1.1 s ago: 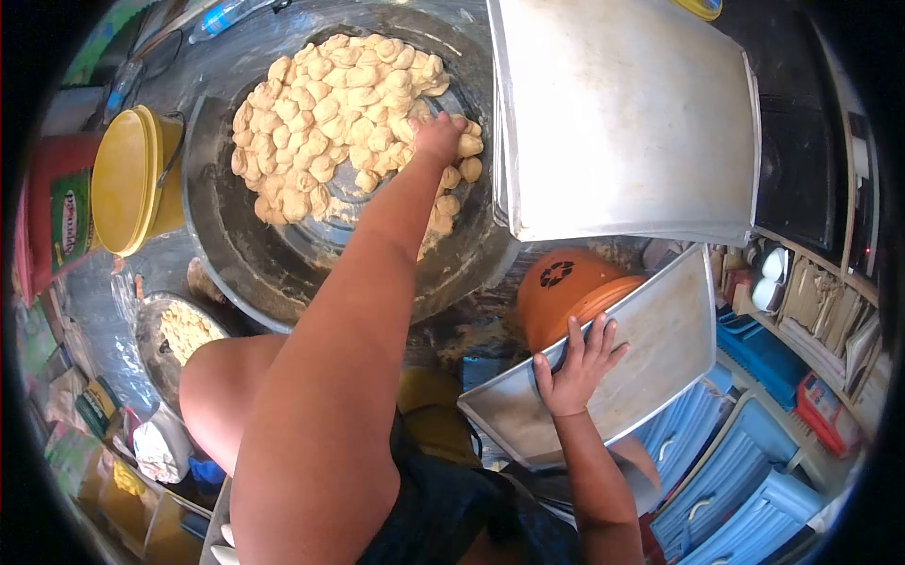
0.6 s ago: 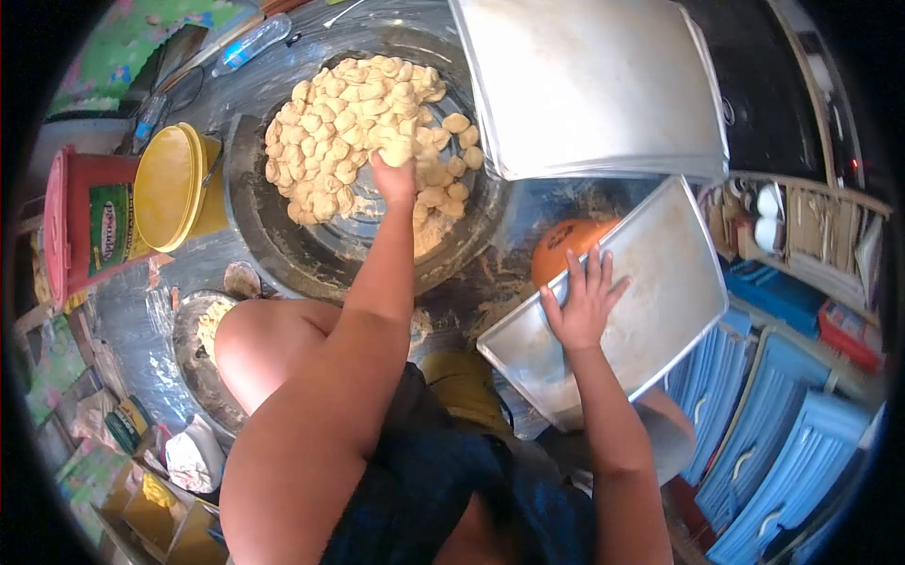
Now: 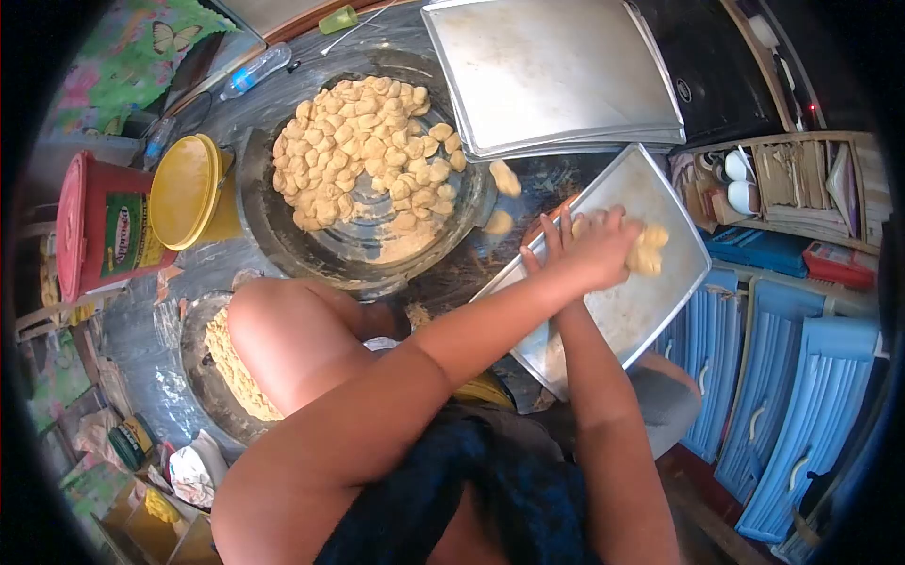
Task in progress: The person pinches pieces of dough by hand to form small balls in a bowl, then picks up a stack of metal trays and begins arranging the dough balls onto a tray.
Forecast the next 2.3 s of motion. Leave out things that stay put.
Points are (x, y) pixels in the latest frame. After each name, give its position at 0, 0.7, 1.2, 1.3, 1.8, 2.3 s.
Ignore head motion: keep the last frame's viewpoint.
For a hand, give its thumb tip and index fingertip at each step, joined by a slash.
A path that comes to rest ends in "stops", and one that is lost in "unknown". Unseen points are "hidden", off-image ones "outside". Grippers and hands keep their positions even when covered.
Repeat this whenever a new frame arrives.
handful of dough balls: (643, 250) (614, 243) stops
rectangular metal baking tray: (608, 268) (591, 257) (588, 254) (587, 253) (582, 252) hidden
left hand: (621, 264)/(634, 230) (512, 241)/(517, 225) (500, 264)/(507, 259) (498, 258)/(505, 252) (441, 207)/(436, 158) (426, 198)/(430, 175)

